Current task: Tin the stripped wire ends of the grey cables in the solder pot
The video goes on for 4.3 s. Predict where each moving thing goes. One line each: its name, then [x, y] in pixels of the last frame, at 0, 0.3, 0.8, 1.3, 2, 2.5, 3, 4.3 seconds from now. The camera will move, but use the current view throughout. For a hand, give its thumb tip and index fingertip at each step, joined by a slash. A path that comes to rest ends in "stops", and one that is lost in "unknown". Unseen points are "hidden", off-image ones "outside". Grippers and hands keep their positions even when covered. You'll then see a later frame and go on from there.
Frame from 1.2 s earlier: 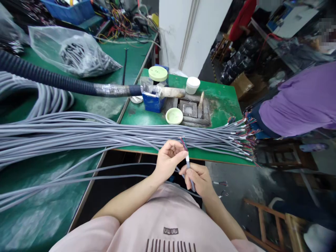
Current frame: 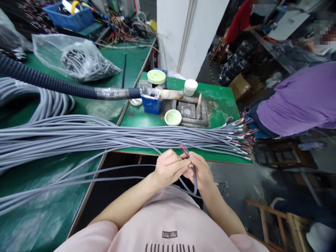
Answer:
grey cable with stripped wire ends: [194, 174] [194, 172] [190, 171] [203, 148] [200, 136] [206, 130] stops
left hand: [189, 165]/[192, 162] [189, 161]/[188, 154] [184, 155]/[184, 153] [173, 145]/[173, 144] [172, 149]/[177, 147] stops
right hand: [189, 155]/[185, 161] [190, 154]/[189, 159] [186, 153]/[187, 161] [187, 123]/[191, 131] [174, 116]/[176, 119] [183, 107]/[186, 111] [190, 107]/[192, 109] [190, 108]/[192, 111]

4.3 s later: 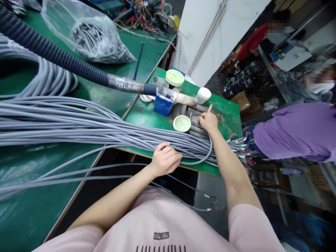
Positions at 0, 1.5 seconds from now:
grey cable with stripped wire ends: [211, 143] [214, 168]
right hand: [200, 117]/[200, 119] [208, 136]/[209, 147]

